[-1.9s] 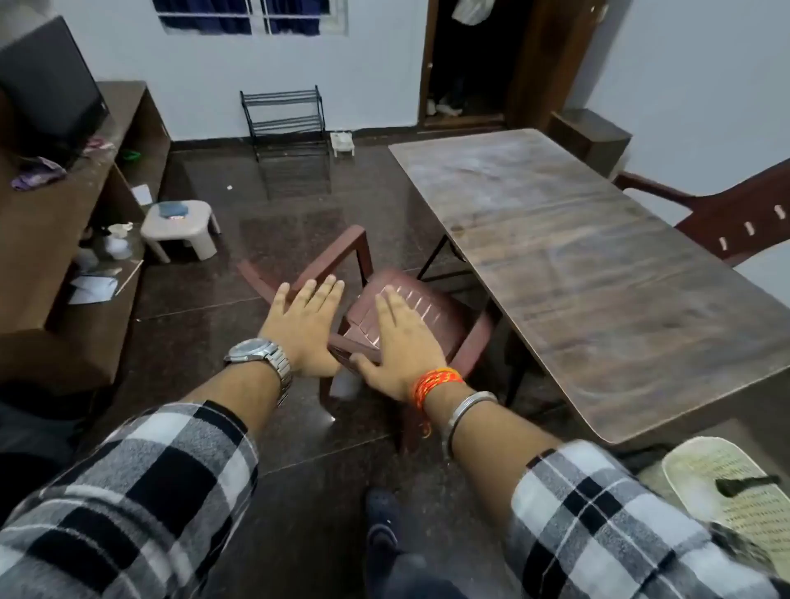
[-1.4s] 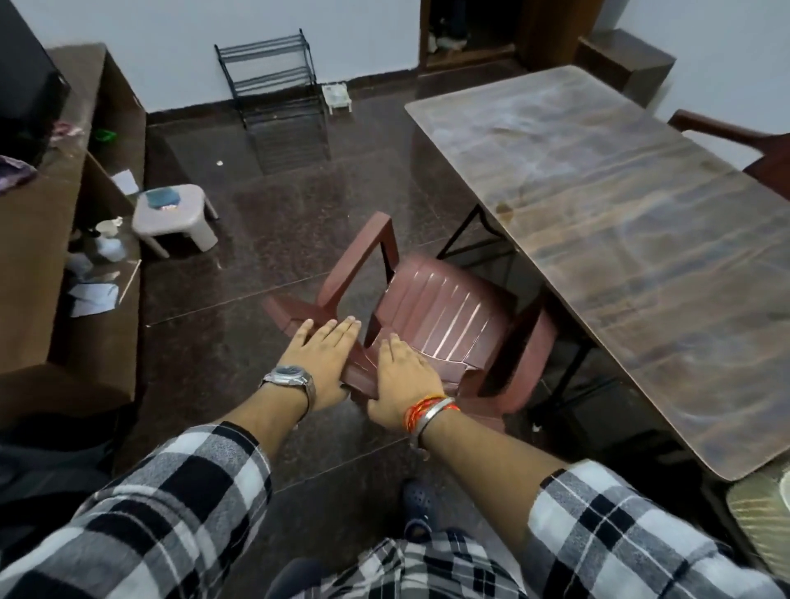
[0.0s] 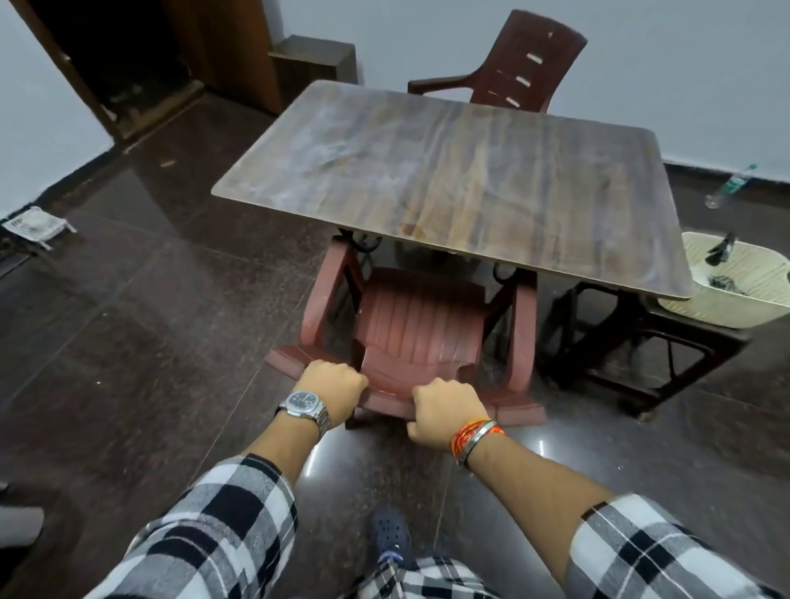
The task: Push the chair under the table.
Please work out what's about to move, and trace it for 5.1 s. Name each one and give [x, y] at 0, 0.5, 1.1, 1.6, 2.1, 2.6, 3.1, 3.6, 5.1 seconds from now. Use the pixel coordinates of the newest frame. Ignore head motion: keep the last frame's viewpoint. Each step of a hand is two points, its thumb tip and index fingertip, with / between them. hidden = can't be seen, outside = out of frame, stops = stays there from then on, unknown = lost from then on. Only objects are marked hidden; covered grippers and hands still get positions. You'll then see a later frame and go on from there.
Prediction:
maroon plastic armchair: [411, 352] [394, 306] [367, 297] hidden hidden hidden hidden hidden [409, 289]
maroon plastic armchair: [518, 72] [518, 72] [518, 72] [518, 72] [518, 72] [518, 72] [518, 72] [518, 72] [486, 104]
left hand: [342, 392]/[352, 390] [342, 325]/[350, 327] [328, 315]/[331, 284] [134, 185]/[117, 148] [107, 68]/[90, 39] [168, 32]/[167, 13] [256, 8]/outside outside [549, 36]/[546, 46]
right hand: [411, 416]/[422, 401] [399, 351]/[413, 339] [338, 337]/[367, 316] [167, 200]/[190, 167] [141, 81]/[161, 58] [189, 43]/[210, 28] [264, 16]/[283, 7] outside [551, 26]/[545, 35]

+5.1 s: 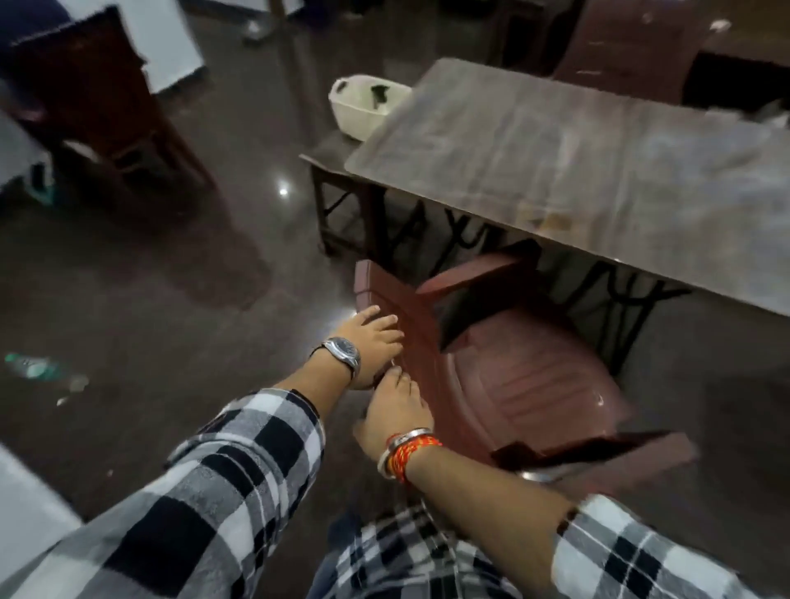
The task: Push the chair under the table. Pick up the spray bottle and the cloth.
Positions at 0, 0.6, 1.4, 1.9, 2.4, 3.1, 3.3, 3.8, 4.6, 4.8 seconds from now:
maroon plastic armchair: [494, 383] [493, 387] [509, 368] [523, 350] [530, 330] [539, 322] [531, 314] stops
left hand: [385, 365]/[401, 343] [395, 377]/[384, 366] [457, 426]/[459, 409] [497, 394]/[496, 378] [512, 357]/[509, 344] [495, 352]/[496, 342] [442, 307]/[450, 297] [311, 184]/[321, 167] [331, 107]/[331, 92] [339, 104]/[342, 88]
right hand: [357, 416]/[397, 366] [406, 384]/[410, 372] [531, 464]/[515, 439] [564, 413]/[551, 395] [576, 376]/[571, 362] [532, 324]/[538, 329] [475, 279]/[482, 279] [350, 170]/[359, 165] [354, 85]/[362, 89] [362, 76]/[373, 82]

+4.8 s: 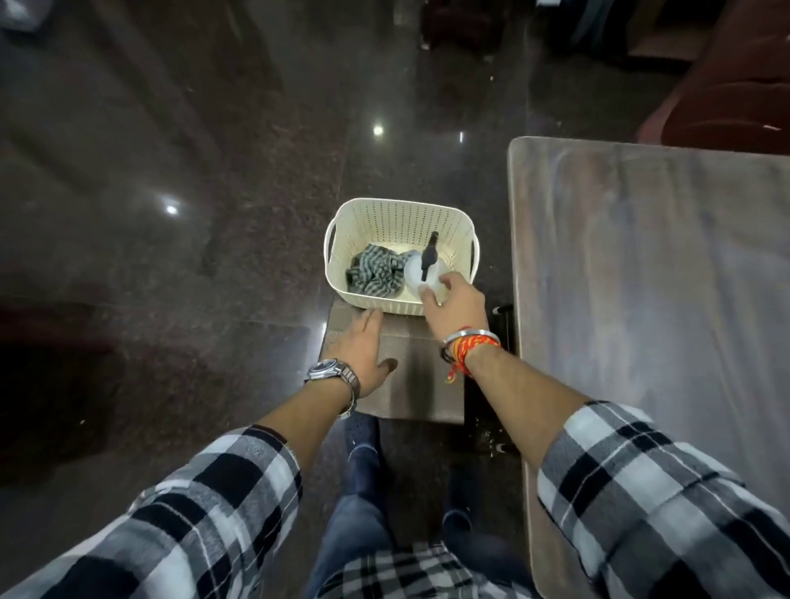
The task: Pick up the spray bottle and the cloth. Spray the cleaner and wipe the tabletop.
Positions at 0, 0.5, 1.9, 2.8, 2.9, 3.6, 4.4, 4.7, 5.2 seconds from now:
white spray bottle with black nozzle: [426, 267] [410, 258] [373, 271] [604, 363] [622, 362] [650, 392] [655, 381] [675, 372] [664, 395]
green checkered cloth: [375, 270] [378, 266] [449, 257] [651, 414] [652, 414] [642, 411] [627, 406] [627, 405] [677, 327]
left hand: [397, 358]/[375, 301] [377, 288]/[358, 235] [418, 223]/[408, 237] [671, 305]/[650, 324] [697, 306]/[669, 326] [723, 320]/[708, 347] [718, 307]/[702, 339] [760, 299]/[714, 327] [749, 316]/[698, 340]
right hand: [426, 287]/[441, 278] [424, 250]/[423, 248] [461, 237]/[463, 231] [754, 442]/[747, 419] [758, 443]/[750, 418] [730, 442]/[711, 410] [711, 433]/[689, 403] [730, 420]/[700, 397] outside

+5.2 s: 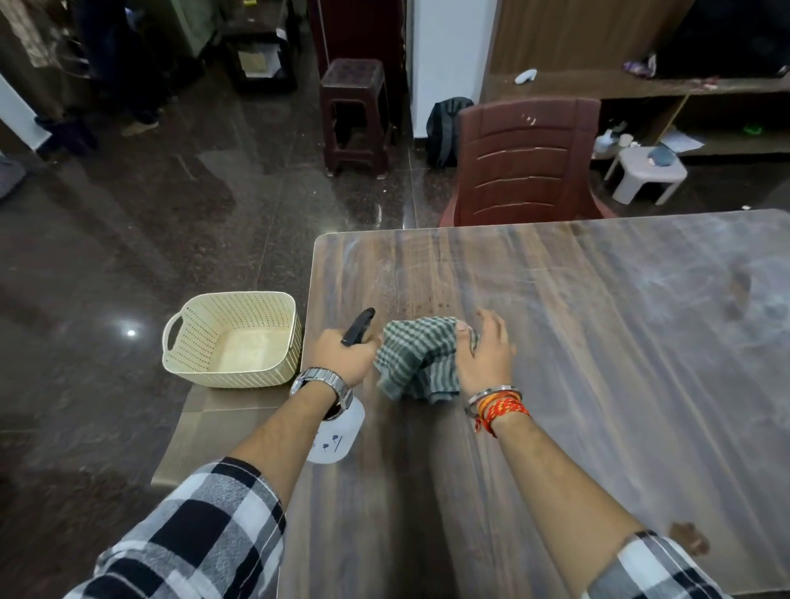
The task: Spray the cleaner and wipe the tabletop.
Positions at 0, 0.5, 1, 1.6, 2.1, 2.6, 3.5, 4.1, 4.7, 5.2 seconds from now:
white spray bottle with black nozzle: [337, 405] [340, 389] [316, 335] [309, 313] [334, 325] [345, 365] [290, 488] [241, 538] [286, 525] [341, 525]
green checkered cloth: [422, 358] [426, 348] [342, 292] [413, 241] [491, 261] [381, 325] [415, 421] [365, 384] [377, 431] [405, 453]
left hand: [384, 336]/[371, 360] [374, 327]/[367, 346] [331, 280]/[333, 295] [324, 265]/[324, 281] [354, 275]/[343, 297] [369, 307]/[361, 326] [344, 415]/[323, 434] [293, 445]/[282, 469] [323, 439]/[316, 459] [382, 444]/[369, 463]
right hand: [461, 321]/[473, 313] [401, 365]/[406, 342] [313, 320]/[304, 297] [384, 242]/[392, 228] [454, 256]/[467, 244] [346, 358]/[341, 335] [379, 449]/[377, 417] [322, 391]/[335, 360] [343, 475]/[335, 443] [358, 507]/[359, 460]

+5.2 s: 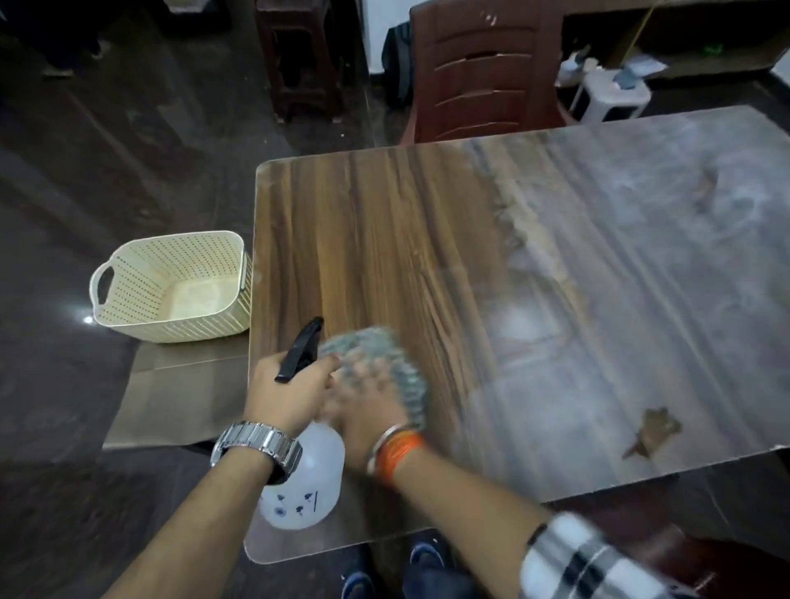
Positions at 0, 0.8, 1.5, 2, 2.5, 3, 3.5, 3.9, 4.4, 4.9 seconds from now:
white spray bottle with black nozzle: [301, 445] outside outside outside [665, 564] [741, 555] outside outside outside outside
green checkered cloth: [373, 374] [302, 476] [430, 475] outside [640, 443] [741, 328] [732, 395] outside outside outside
left hand: [340, 357]/[329, 380] [261, 513]/[237, 536] [386, 524]/[358, 566] [670, 518]/[651, 560] [674, 457]/[669, 482] [717, 432]/[725, 465] outside outside outside outside
right hand: [325, 432]/[324, 387] [235, 543]/[235, 490] [380, 522]/[375, 479] [748, 424]/[736, 387] [609, 498]/[578, 458] [710, 331]/[697, 302] [741, 454]/[691, 430] outside outside/[784, 411] outside

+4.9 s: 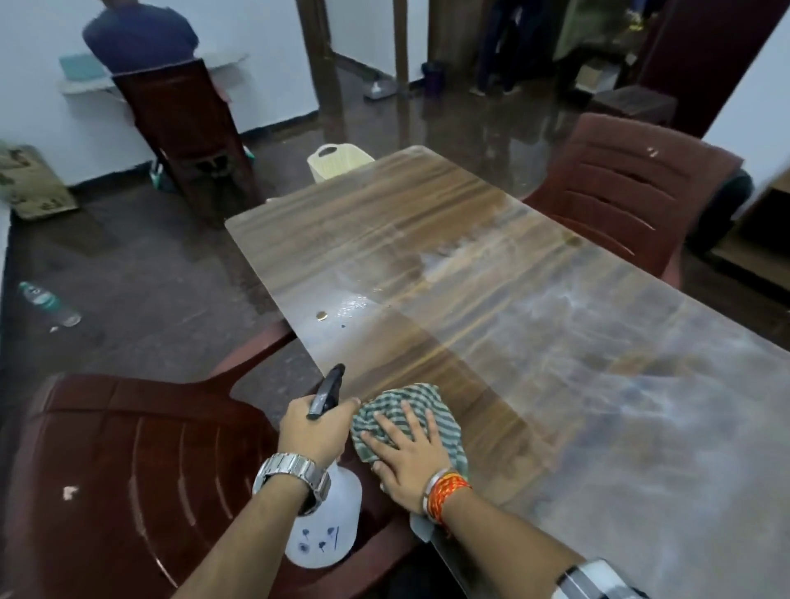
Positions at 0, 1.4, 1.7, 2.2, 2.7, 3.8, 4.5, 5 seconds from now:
white spray bottle with black nozzle: [323, 488] [370, 338] [387, 394] [508, 568] outside outside outside outside
green checkered cloth: [410, 430] [412, 339] [533, 300] [508, 536] [539, 598] outside [581, 455] outside
left hand: [356, 397]/[345, 424] [387, 288]/[380, 307] [407, 333]/[398, 354] [499, 451]/[501, 488] [465, 535]/[479, 580] outside outside outside
right hand: [376, 470]/[367, 445] [404, 375]/[382, 365] [502, 300]/[503, 284] outside/[487, 590] outside outside [557, 487]/[531, 450] outside

